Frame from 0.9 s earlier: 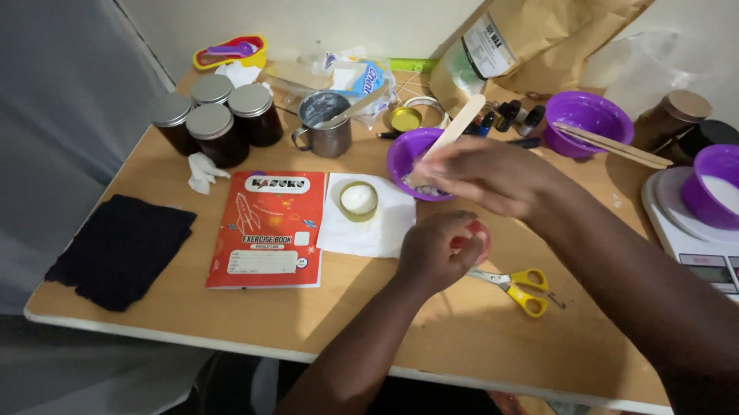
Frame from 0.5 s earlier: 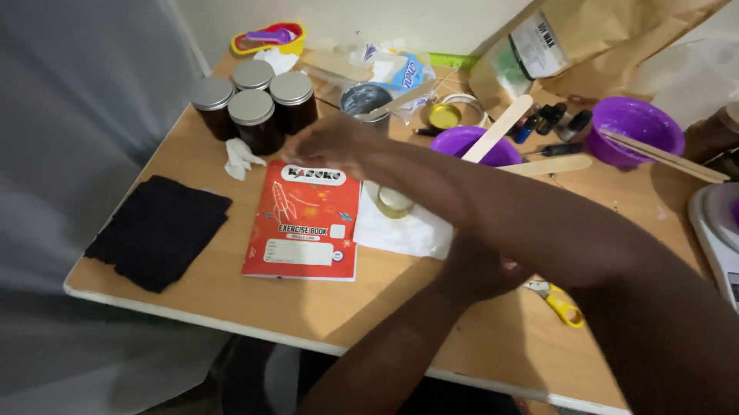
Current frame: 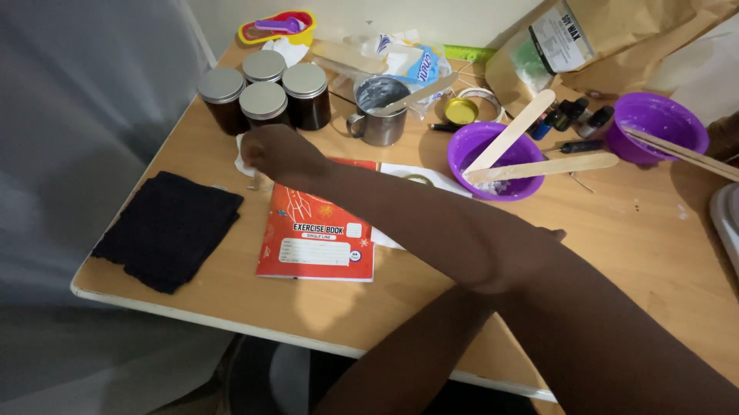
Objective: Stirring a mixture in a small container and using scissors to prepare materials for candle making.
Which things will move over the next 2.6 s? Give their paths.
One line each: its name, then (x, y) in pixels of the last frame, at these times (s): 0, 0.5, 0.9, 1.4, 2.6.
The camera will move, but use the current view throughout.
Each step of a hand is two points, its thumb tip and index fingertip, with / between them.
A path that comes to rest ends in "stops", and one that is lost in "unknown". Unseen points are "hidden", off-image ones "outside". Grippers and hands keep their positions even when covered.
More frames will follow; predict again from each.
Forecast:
small red container: (537, 255) (548, 241) (534, 249) (537, 236) (548, 250)
small white wick sticker piece: hidden (367, 243) (536, 268) (542, 255) (575, 250)
left hand: (502, 235)/(496, 232) (521, 229)/(527, 220) (529, 226)/(544, 217) (525, 221)/(537, 197) (548, 230)/(553, 210)
right hand: (249, 158)/(236, 157) (407, 259)/(374, 250) (553, 262)/(569, 243) (527, 266)/(557, 247) (602, 241)/(583, 246)

